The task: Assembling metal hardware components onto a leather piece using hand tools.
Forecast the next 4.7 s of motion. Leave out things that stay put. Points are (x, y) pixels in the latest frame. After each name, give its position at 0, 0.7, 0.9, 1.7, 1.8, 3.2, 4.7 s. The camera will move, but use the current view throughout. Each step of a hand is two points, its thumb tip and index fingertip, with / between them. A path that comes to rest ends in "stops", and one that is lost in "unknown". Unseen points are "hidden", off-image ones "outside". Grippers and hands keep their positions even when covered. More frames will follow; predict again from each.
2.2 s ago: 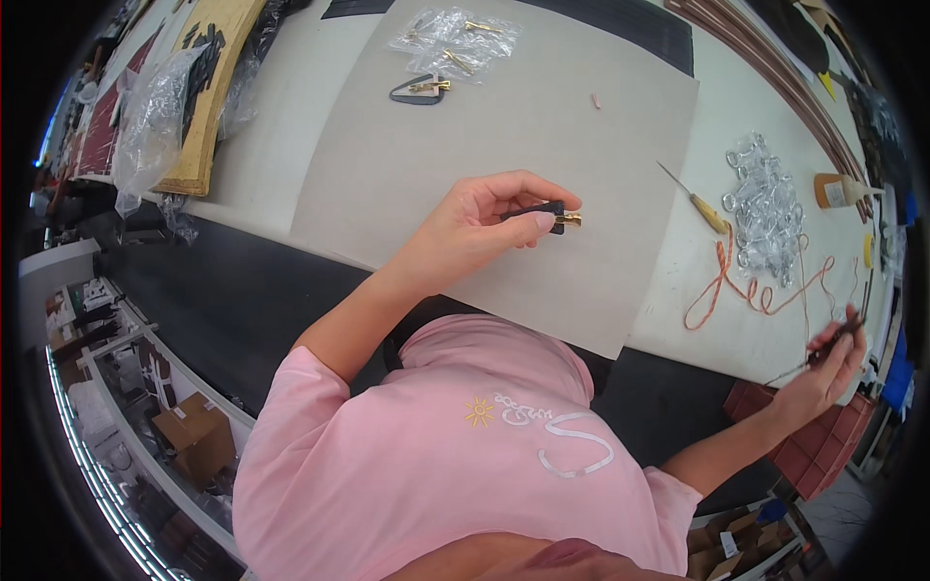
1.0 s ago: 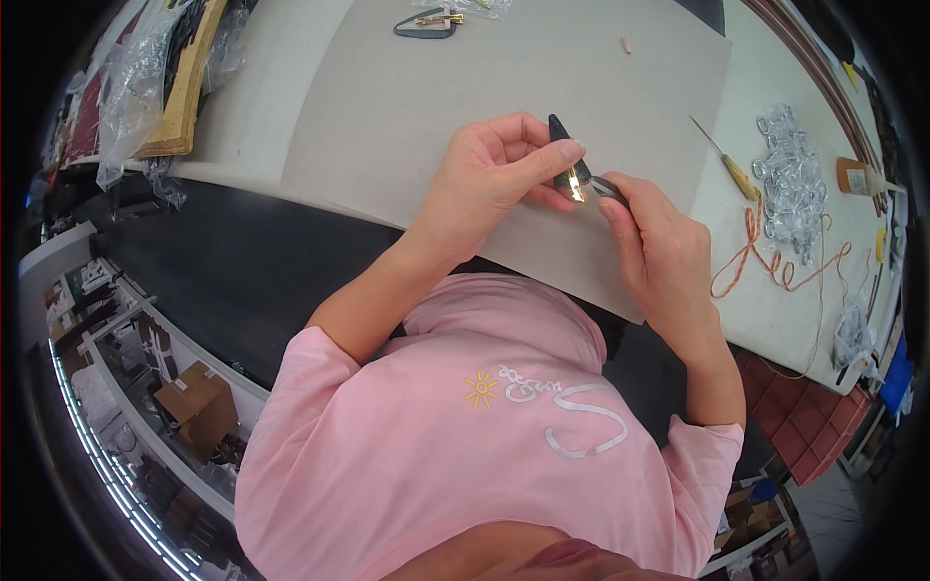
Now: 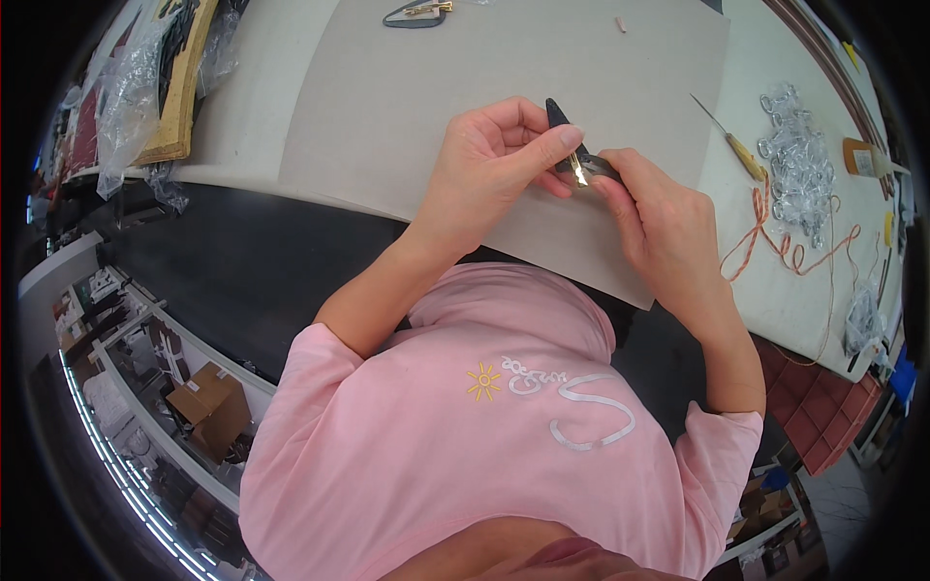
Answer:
right hand: (597, 184)/(609, 168) (594, 187)/(618, 187) (596, 185)/(620, 184) (594, 182)/(611, 171) stops

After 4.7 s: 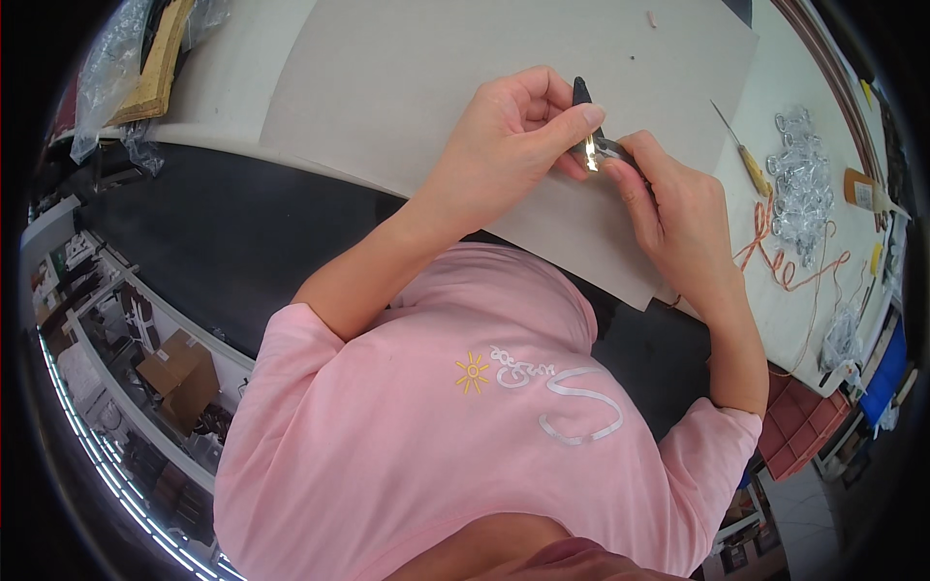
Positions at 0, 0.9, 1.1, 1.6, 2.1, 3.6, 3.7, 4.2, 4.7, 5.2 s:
black triangular leather piece with gold clip: (586, 123) (584, 130) (592, 129) (585, 95) (593, 131) (588, 136) (586, 135) (590, 146) (593, 144) (586, 135)
dark metal thread snips: (618, 153) (663, 159) (648, 152) (677, 164) (706, 163) (625, 159) (624, 158) (615, 162) (619, 163) (631, 159)
left hand: (603, 112)/(591, 128) (593, 110)/(584, 126) (600, 122)/(589, 133) (583, 87)/(582, 92) (586, 138)/(597, 125) (587, 135)/(597, 139) (587, 135)/(597, 143) (592, 143)/(598, 149) (594, 138)/(601, 150) (588, 120)/(599, 140)
right hand: (607, 166)/(628, 166) (623, 157)/(622, 158) (601, 155)/(611, 169) (604, 151)/(615, 150) (676, 153)/(688, 120) (613, 169)/(620, 157) (609, 168)/(619, 158) (608, 176)/(626, 173) (609, 177)/(625, 164) (615, 172)/(630, 153)

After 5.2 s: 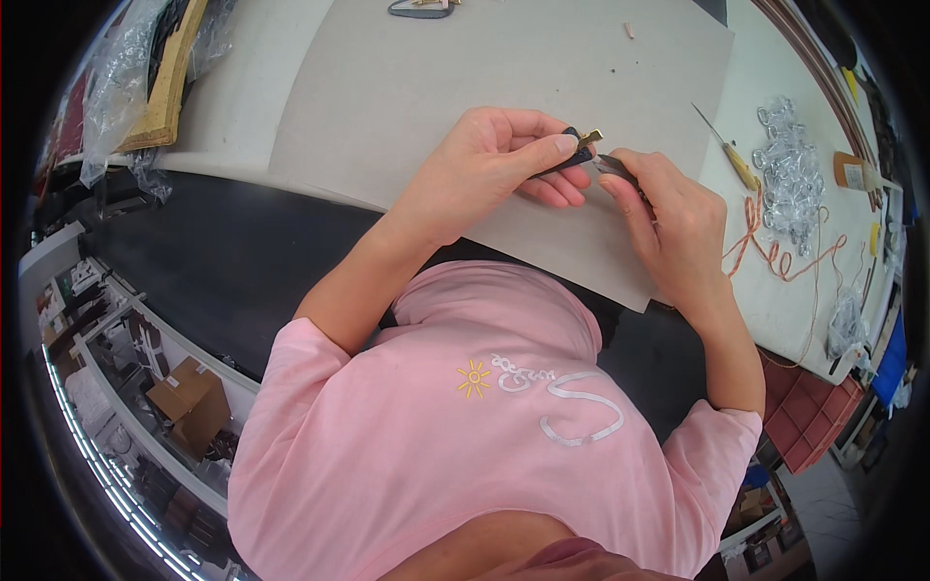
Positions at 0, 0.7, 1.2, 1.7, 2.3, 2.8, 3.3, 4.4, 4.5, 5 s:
black triangular leather piece with gold clip: (573, 150) (574, 152) (572, 145) (573, 148) (575, 154) (577, 153) (572, 151) (559, 185) (559, 188) (556, 181)
dark metal thread snips: (618, 168) (603, 166) (626, 167) (609, 164) (601, 168) (602, 168) (603, 168) (592, 182) (591, 184) (604, 183)
left hand: (573, 136)/(586, 154) (577, 145)/(589, 155) (571, 134)/(586, 148) (574, 138)/(588, 151) (577, 143)/(588, 159) (578, 148)/(589, 163) (577, 144)/(587, 157) (563, 181)/(573, 184) (562, 179)/(573, 181) (568, 172)/(573, 169)
right hand: (603, 183)/(616, 163) (601, 180)/(619, 177) (610, 177)/(624, 166) (599, 176)/(608, 162) (594, 182)/(615, 181) (596, 183)/(615, 179) (590, 179)/(609, 172) (589, 204)/(612, 196) (588, 201)/(612, 194) (590, 197)/(606, 183)

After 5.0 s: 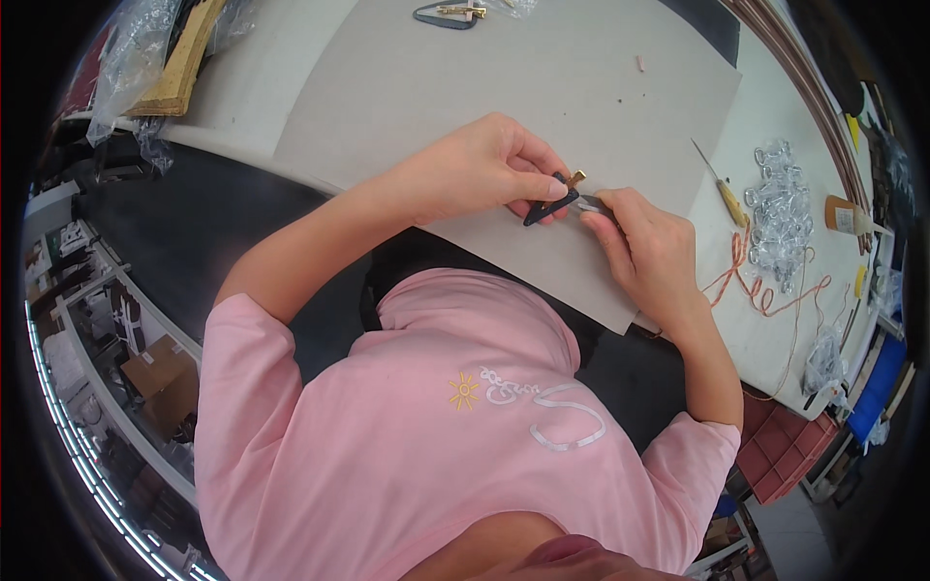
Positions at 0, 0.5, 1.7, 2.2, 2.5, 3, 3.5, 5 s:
dark metal thread snips: (599, 208) (589, 199) (590, 205) (579, 205) (601, 206) (586, 208) (576, 204) (577, 201)
right hand: (584, 220)/(601, 208) (580, 213)/(601, 206) (575, 218)/(601, 215) (573, 218)/(598, 218) (593, 221)/(615, 225) (571, 220)/(600, 221) stops

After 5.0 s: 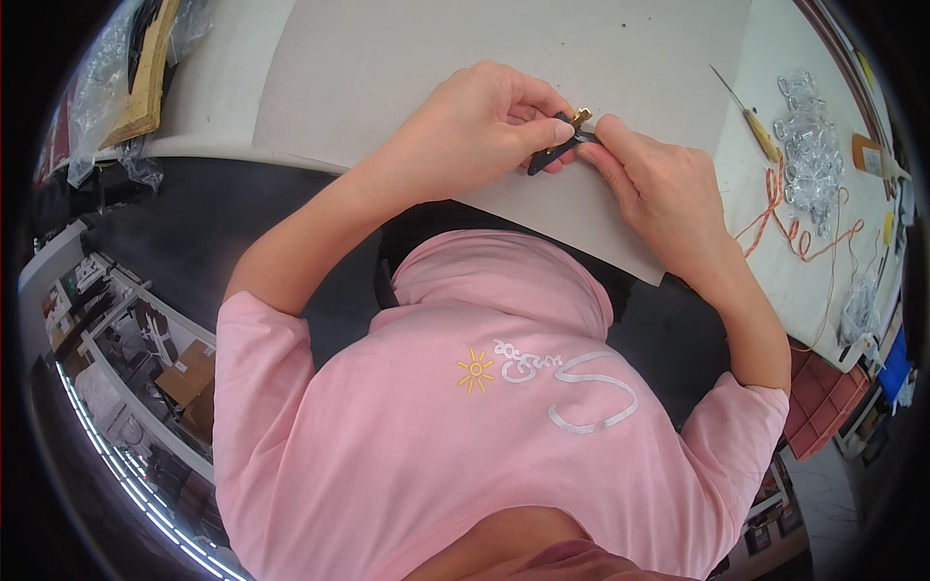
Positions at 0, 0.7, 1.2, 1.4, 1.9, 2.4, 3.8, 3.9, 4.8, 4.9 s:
black triangular leather piece with gold clip: (557, 142) (566, 116) (497, 37) (484, 35) (441, 19) (464, 36) (390, 58) (390, 58) (446, 46) (475, 40)
dark metal thread snips: (589, 138) (659, 151) (655, 100) (653, 81) (645, 40) hidden (460, 232) (491, 126) (604, 135) (630, 116)
left hand: (568, 133)/(571, 134) (564, 113)/(581, 109) (494, 38)/(515, 26) (484, 40)/(500, 19) (442, 26)/(458, 3) (474, 39)/(470, 21) (746, 563)/outside outside (449, 61)/(439, 28) (469, 55)/(463, 24)
right hand: (585, 153)/(613, 154) (618, 155)/(636, 140) (614, 142)/(584, 106) (595, 130)/(568, 100) (649, 61)/(640, 36) (506, 268)/(496, 271) (463, 220)/(425, 199) (471, 176)/(443, 152) (584, 133)/(576, 139) (593, 115)/(576, 95)

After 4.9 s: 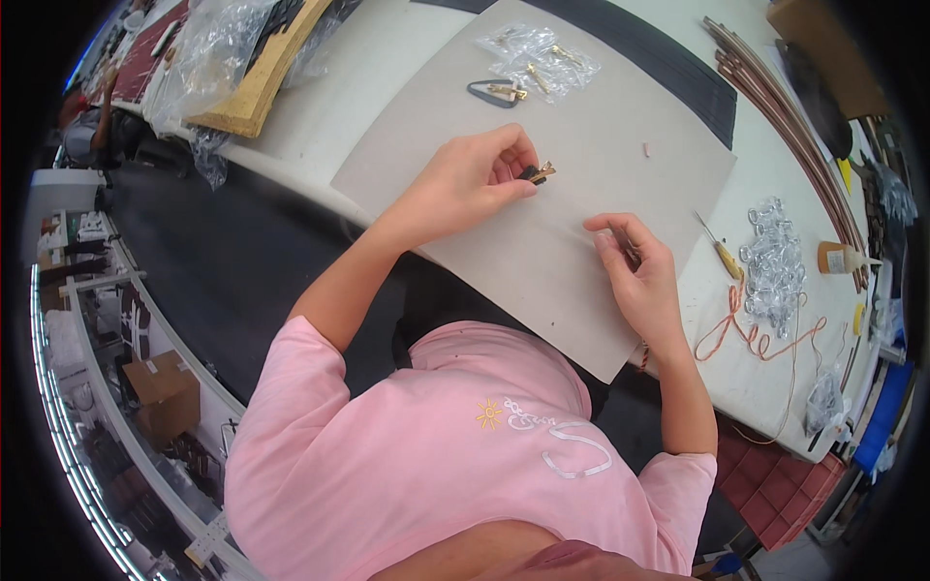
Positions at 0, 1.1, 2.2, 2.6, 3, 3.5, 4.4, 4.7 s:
black triangular leather piece with gold clip: (533, 176) (535, 177) (618, 187) (601, 221) (582, 243) (566, 237) stops
dark metal thread snips: (629, 250) hidden (667, 215) (653, 247) (650, 241) (613, 270) (595, 247) (595, 248)
left hand: (529, 188)/(530, 162) (542, 196)/(538, 177) (613, 419)/(643, 423) (582, 220)/(590, 199) (581, 243)/(584, 239) (569, 230)/(578, 230) (570, 246)/(578, 239) (569, 248)/(577, 241)
right hand: (604, 248)/(595, 231) (560, 403)/(495, 385) (615, 213)/(622, 223) (596, 246)/(607, 255) (597, 236)/(600, 235) (584, 287)/(600, 263) (588, 258)/(596, 238) (587, 258)/(596, 239)

